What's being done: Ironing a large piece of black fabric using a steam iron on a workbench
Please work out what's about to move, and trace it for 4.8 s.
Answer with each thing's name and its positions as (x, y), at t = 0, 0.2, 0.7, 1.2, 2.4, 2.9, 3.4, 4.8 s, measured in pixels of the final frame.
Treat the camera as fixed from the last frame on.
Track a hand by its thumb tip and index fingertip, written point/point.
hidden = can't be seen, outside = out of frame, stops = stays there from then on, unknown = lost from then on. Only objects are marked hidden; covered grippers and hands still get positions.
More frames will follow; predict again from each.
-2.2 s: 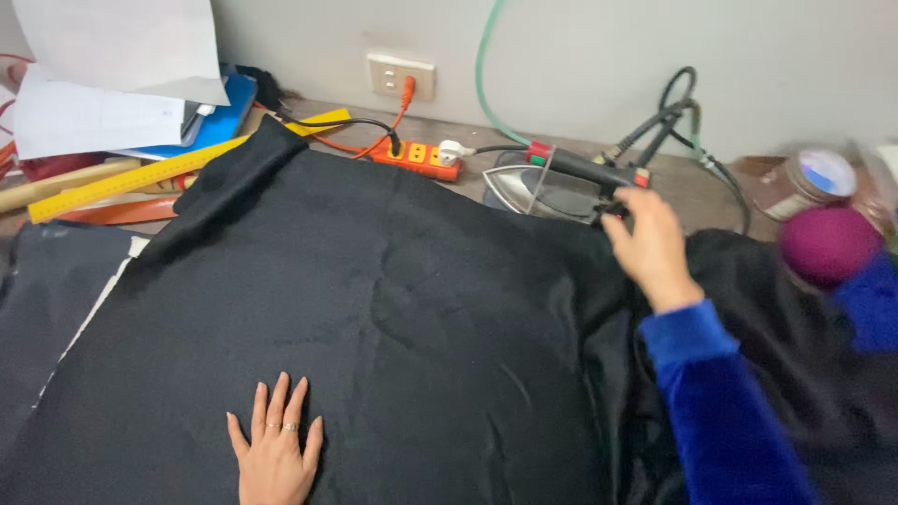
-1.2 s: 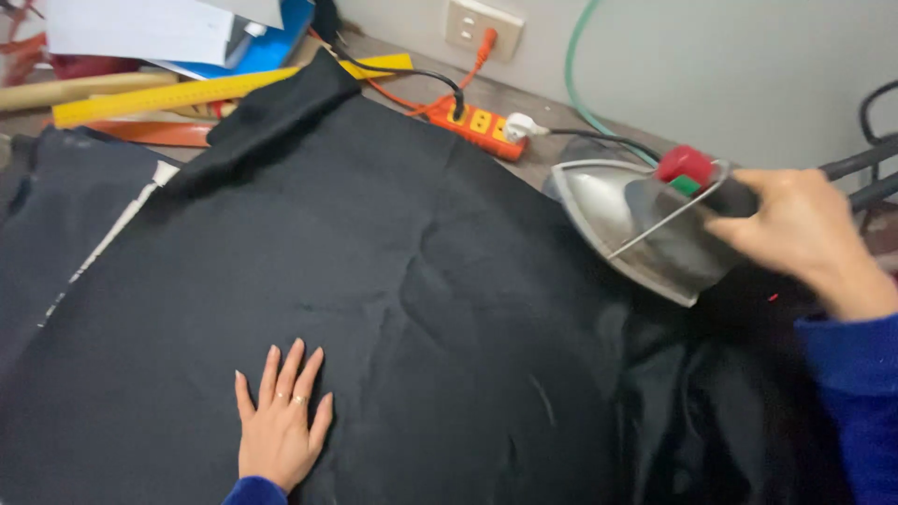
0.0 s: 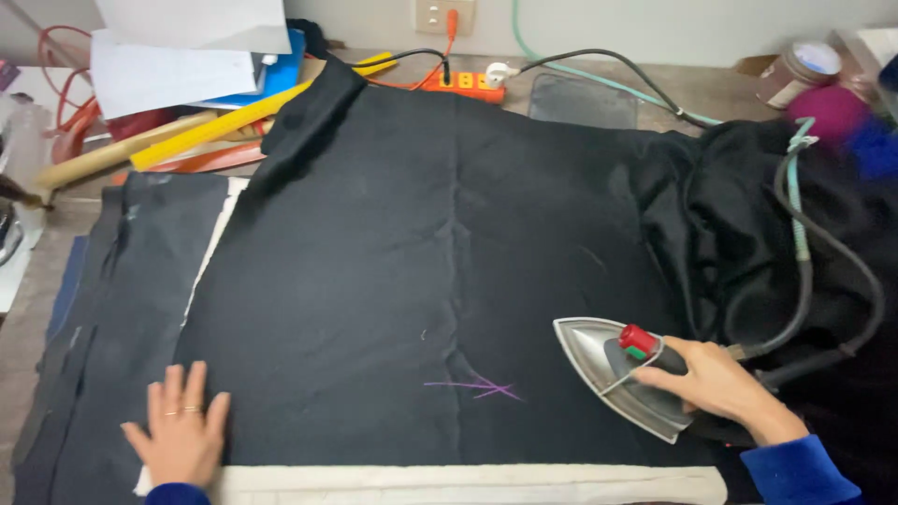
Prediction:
steam iron with red knob: (638, 376) (636, 378) (647, 384) (641, 385) (429, 406) (440, 443) (662, 450) (205, 410)
left hand: (225, 402)/(198, 365) (186, 402)/(153, 376) (259, 370)/(244, 329) (258, 368)/(246, 330) (257, 367)/(243, 331) (237, 391)/(215, 358) (222, 413)/(192, 382) (99, 406)/(106, 363)
right hand: (637, 375)/(636, 359) (632, 364)/(643, 357) (638, 370)/(673, 378) (630, 373)/(657, 380) (385, 416)/(451, 409) (398, 465)/(460, 437) (644, 436)/(669, 432) (154, 406)/(236, 394)

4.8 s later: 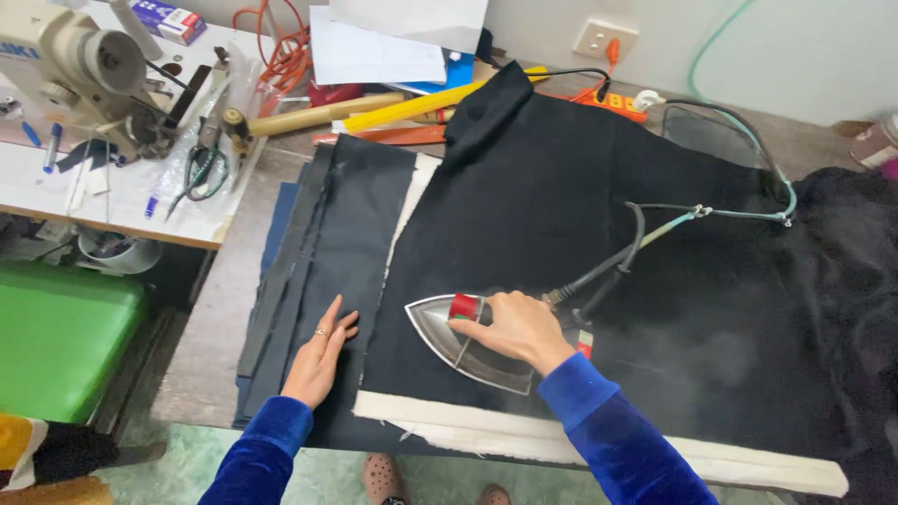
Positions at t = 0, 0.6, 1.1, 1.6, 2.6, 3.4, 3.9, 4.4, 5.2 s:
steam iron with red knob: (484, 337) (453, 354) (450, 260) (442, 304) (701, 355) (830, 386) (817, 400) (788, 288) (827, 380)
left hand: (339, 330)/(340, 294) (324, 327)/(329, 297) (276, 365)/(285, 338) (271, 345)/(281, 320) (483, 297)/(475, 260) (475, 278)/(456, 246) (425, 275)/(395, 249) (432, 287)/(392, 253) (419, 295)/(385, 257)
right hand: (451, 326)/(491, 331) (427, 361)/(466, 344) (417, 236)/(467, 250) (414, 292)/(449, 289) (699, 374)/(723, 355) (814, 390)/(850, 398) (801, 398)/(822, 395) (786, 254)/(816, 281) (820, 345)/(860, 392)

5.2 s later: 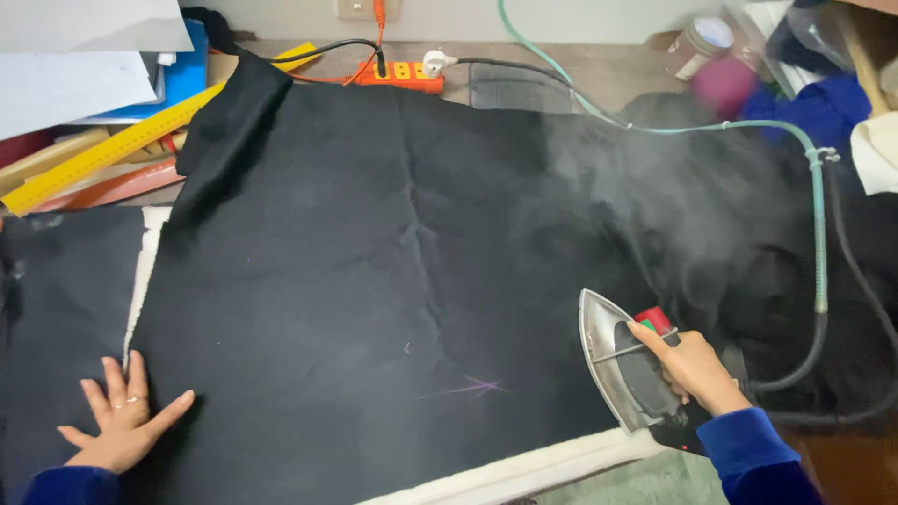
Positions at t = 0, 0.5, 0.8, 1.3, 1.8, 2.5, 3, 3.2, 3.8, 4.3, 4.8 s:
steam iron with red knob: (638, 362) (618, 376) (655, 349) (613, 364) (604, 368) (598, 292) (585, 264) (606, 306) (625, 330) (574, 261) (539, 276)
left hand: (191, 395)/(141, 357) (196, 391)/(145, 355) (195, 392)/(144, 355) (247, 325)/(218, 284) (209, 327)/(190, 289) stops
right hand: (628, 324)/(667, 368) (610, 339)/(643, 367) (657, 306)/(674, 346) (606, 323)/(634, 360) (602, 335)/(621, 366) (592, 255)/(614, 290) (580, 223)/(618, 248) (601, 268)/(632, 295) (624, 294)/(653, 326) (569, 231)/(599, 264) (531, 245)/(569, 269)

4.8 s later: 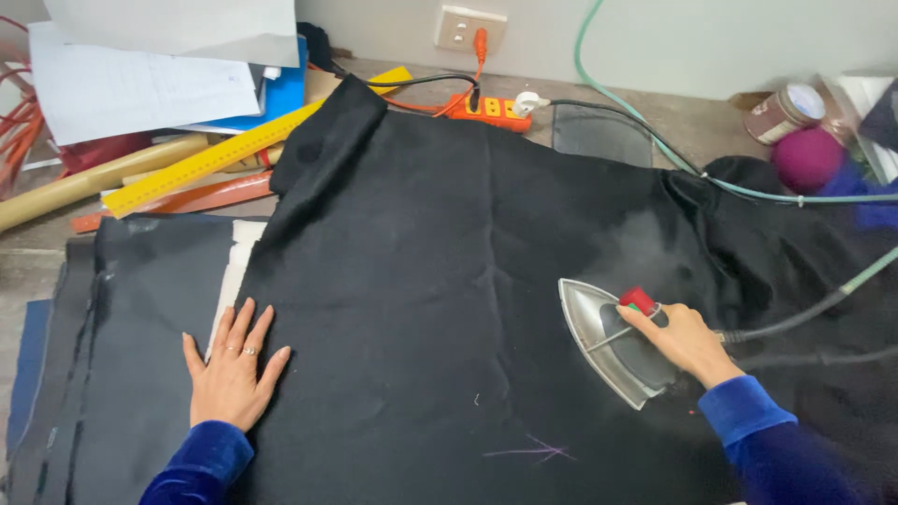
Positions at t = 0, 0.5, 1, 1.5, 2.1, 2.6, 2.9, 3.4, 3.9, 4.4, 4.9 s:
steam iron with red knob: (624, 341) (608, 320) (537, 283) (560, 346) (520, 362) (502, 288) (495, 358) (495, 426) (521, 289) (504, 395) (434, 304)
left hand: (286, 352)/(270, 309) (286, 353)/(270, 310) (287, 350)/(272, 310) (284, 349)/(270, 311) (273, 364)/(269, 311) (268, 371)/(272, 311) (264, 373)/(269, 313) (264, 264)/(252, 229) (290, 240)/(278, 239) stops
right hand: (619, 308)/(658, 340) (602, 288)/(622, 314) (523, 253)/(554, 276) (553, 311)/(579, 340) (510, 316)/(542, 342) (487, 245)/(518, 268) (483, 312)/(513, 344) (485, 386)/(510, 426) (520, 244)/(559, 277) (511, 361)/(525, 410) (432, 259)/(457, 292)

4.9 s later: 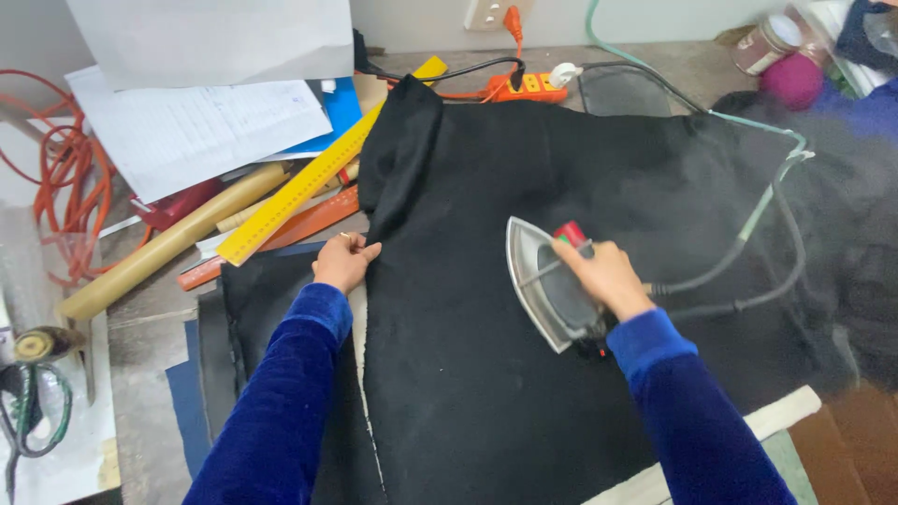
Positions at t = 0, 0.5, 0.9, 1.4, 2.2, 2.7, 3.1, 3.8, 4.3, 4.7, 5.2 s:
steam iron with red knob: (560, 285) (533, 352) (497, 293) (490, 396) (449, 390) (455, 395) (446, 459) (422, 370) (543, 396) (602, 395) (714, 327)
left hand: (383, 249)/(366, 250) (383, 248)/(371, 252) (377, 250)/(369, 254) (378, 255)/(371, 250) (347, 298)/(341, 288) (340, 343)/(330, 326) (330, 345)/(326, 325) (334, 368)/(336, 343) (327, 354)/(324, 340) (475, 395)/(450, 356) (472, 392)/(447, 350)
right hand: (555, 244)/(575, 269) (521, 323)/(543, 345) (482, 251)/(509, 278) (472, 370)/(502, 396) (419, 358)/(467, 358) (432, 368)/(461, 377) (420, 433)/(464, 417) (400, 332)/(448, 345) (529, 361)/(562, 366) (595, 360)/(613, 357) (711, 292)/(722, 305)

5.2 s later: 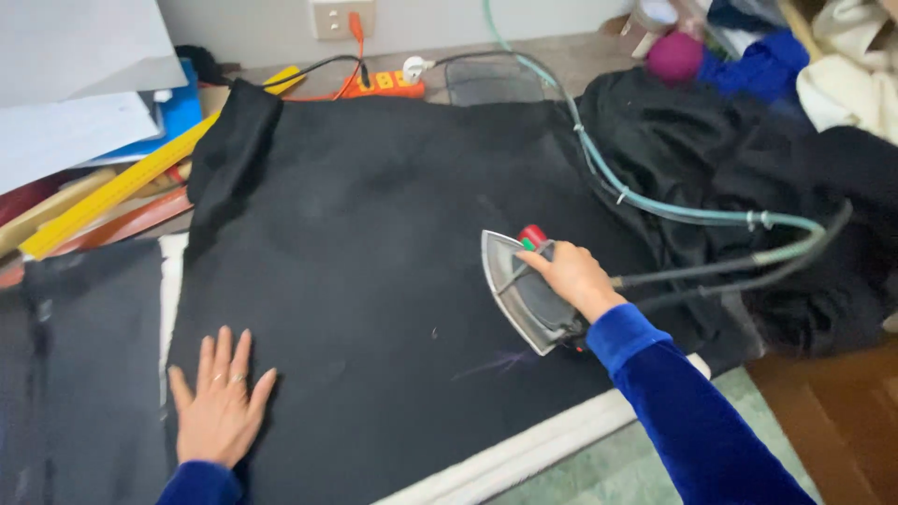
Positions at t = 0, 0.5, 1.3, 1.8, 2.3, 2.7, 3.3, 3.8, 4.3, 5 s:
steam iron with red knob: (533, 290) (579, 289) (363, 354) (456, 351) (583, 303) (573, 303) (484, 323) (438, 337) stops
left hand: (272, 376)/(246, 334) (271, 370)/(240, 341) (230, 438)/(184, 421) (240, 434)/(191, 420) (320, 378)/(280, 350) (354, 356)/(317, 327) (312, 381)/(276, 350) (293, 386)/(261, 360) (292, 385)/(260, 360) (292, 386)/(249, 361)
right hand: (517, 252)/(547, 268) (568, 272)/(580, 269) (315, 379)/(367, 348) (442, 381)/(470, 342) (584, 309)/(582, 282) (576, 322)/(568, 284) (482, 340)/(495, 313) (447, 357)/(432, 324) (445, 351)/(432, 327) (444, 345)/(451, 328)

